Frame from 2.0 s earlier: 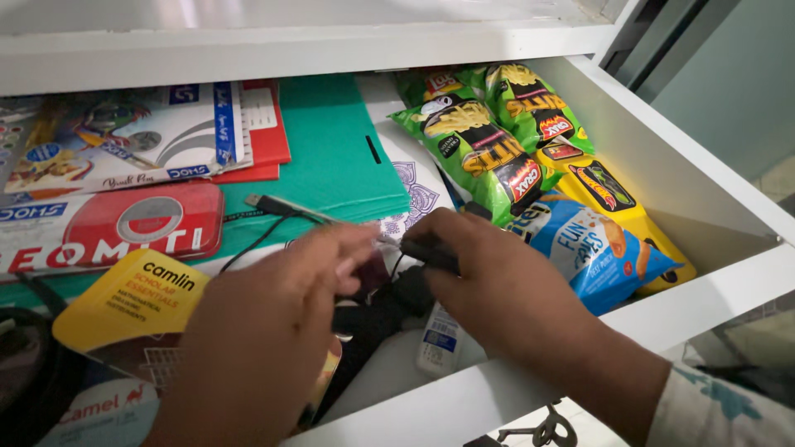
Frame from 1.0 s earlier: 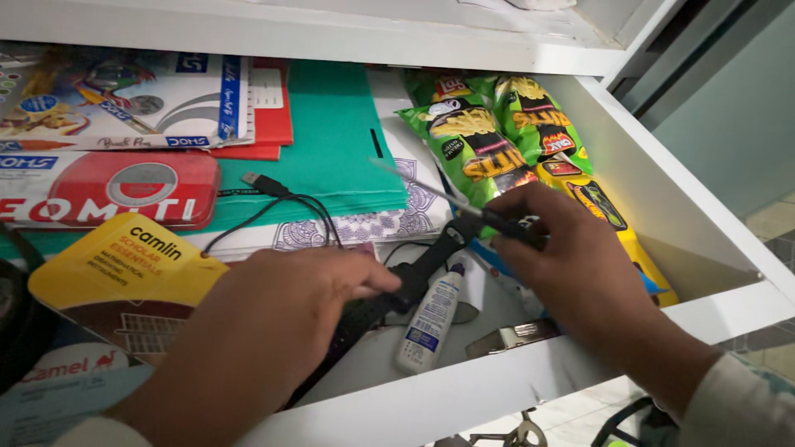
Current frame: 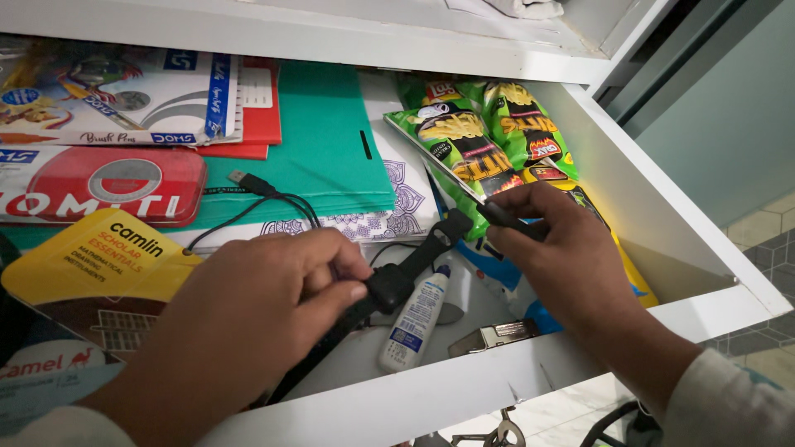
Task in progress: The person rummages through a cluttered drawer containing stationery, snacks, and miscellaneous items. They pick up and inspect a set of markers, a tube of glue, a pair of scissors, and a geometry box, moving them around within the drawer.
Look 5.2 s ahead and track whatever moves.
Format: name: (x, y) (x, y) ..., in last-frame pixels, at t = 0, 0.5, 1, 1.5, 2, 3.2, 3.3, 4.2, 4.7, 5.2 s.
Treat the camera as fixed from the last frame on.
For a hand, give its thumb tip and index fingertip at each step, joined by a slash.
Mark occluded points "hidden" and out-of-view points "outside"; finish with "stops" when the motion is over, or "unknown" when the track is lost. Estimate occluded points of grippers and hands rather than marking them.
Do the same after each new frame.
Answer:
scissors with black and green handles: (482, 202) (483, 203) (484, 199) (486, 191) (494, 184) (421, 273) stops
white glue tube: (415, 320) (415, 320) (415, 320) (454, 289) (420, 283) (597, 285) (630, 299) hidden hidden hidden
left hand: (362, 297)/(353, 283) (332, 250)/(347, 231) (374, 295)/(355, 291) (430, 310)/(419, 298) (414, 326)/(389, 298) (536, 321)/(509, 206) (549, 327)/(534, 211) outside outside (530, 347)/(530, 262)
right hand: (488, 231)/(497, 214) (491, 232)/(502, 215) (496, 233)/(500, 211) (498, 226)/(508, 205) (503, 220)/(512, 203) (652, 231)/(608, 226) (700, 227)/(645, 218) outside outside (617, 314)/(658, 234)

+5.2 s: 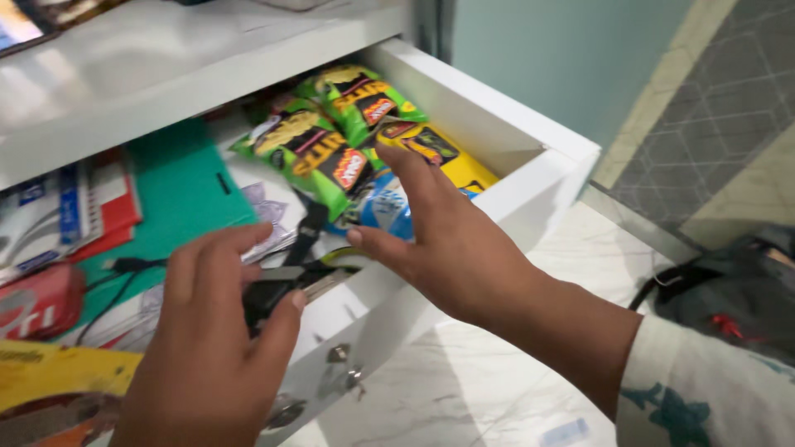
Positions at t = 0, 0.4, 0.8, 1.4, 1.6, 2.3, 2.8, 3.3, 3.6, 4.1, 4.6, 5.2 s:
white drawer: (242, 261) (242, 261) (233, 285) (211, 307) (224, 299) (224, 294) (227, 283) (231, 285) (242, 287) (232, 297) stops
white paper with purple mandala pattern: (267, 214) (267, 214) (267, 214) (267, 214) (267, 214) (267, 214) (267, 214) (267, 214) (267, 214) (267, 214) (267, 214) (250, 208)
left hand: (300, 301)/(263, 234) (254, 382)/(219, 329) (262, 399)/(203, 331) (222, 427)/(160, 362) (237, 417)/(176, 362) (177, 341)/(99, 319) (180, 344)/(139, 347) (210, 351)/(165, 310) (213, 358)/(177, 304) (207, 356)/(183, 315) (161, 350)/(145, 332) (150, 354)/(142, 326)
right hand: (356, 242)/(389, 156) (308, 268)/(329, 201) (299, 269)/(317, 202) (293, 271)/(303, 209) (301, 267)/(305, 208) (301, 272)/(321, 257) (301, 279)/(328, 269) (340, 279)/(363, 276) (356, 286)/(370, 283) (295, 301)/(308, 297) (230, 235)/(257, 235) (269, 196)/(266, 191)

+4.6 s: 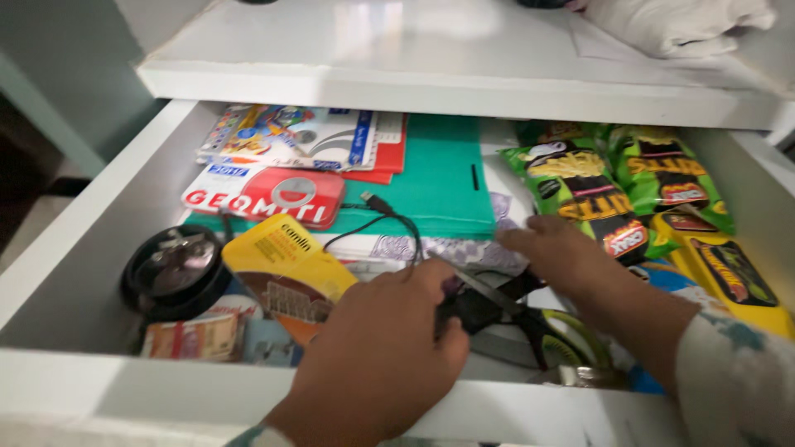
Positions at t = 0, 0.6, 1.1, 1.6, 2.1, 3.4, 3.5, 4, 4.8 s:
yellow Camlin geometry box: (288, 273) (288, 273) (288, 273) (288, 273) (288, 273) (424, 201) (466, 199) (473, 211) (488, 200)
red and white DOMS geometry box: (265, 192) (265, 192) (265, 192) (265, 192) (265, 192) (265, 192) (279, 192) (274, 180) (432, 213)
white paper with purple mandala pattern: (499, 217) (512, 213) (514, 197) (515, 206) stops
left hand: (452, 327)/(438, 296) (448, 327)/(442, 292) (455, 318)/(444, 290) (460, 317)/(447, 297) (447, 304)/(427, 251) (326, 160)/(309, 133) (316, 222)/(319, 145) (303, 221)/(314, 150) (428, 131)/(399, 171)
right hand: (504, 236)/(511, 244) (545, 215)/(538, 206) (503, 214)/(524, 166) (465, 291)/(461, 242) (467, 311)/(455, 256) (439, 210)/(434, 210) (489, 191)/(475, 210) (487, 209)/(504, 179) (450, 221)/(514, 159)

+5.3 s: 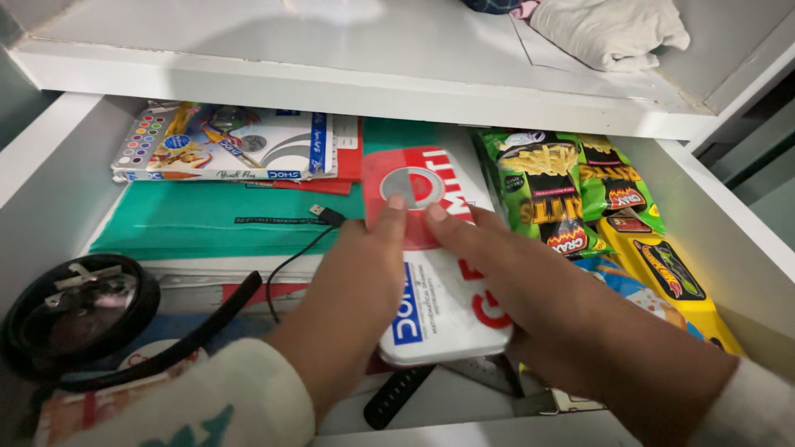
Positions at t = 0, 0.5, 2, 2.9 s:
yellow Camlin geometry box: (461, 291) (460, 362) (432, 367) (423, 360)
red and white DOMS geometry box: (432, 255) (455, 245) (425, 250) (368, 249)
yellow Hot Wheels pencil case: (671, 283) (671, 283) (705, 220) (444, 229)
left hand: (394, 238)/(399, 184) (445, 233)/(453, 270) (415, 249)/(393, 250) (383, 253)/(397, 255)
right hand: (466, 325)/(420, 223) (484, 215)/(452, 261) (673, 245)/(721, 195) (477, 193)/(424, 218)

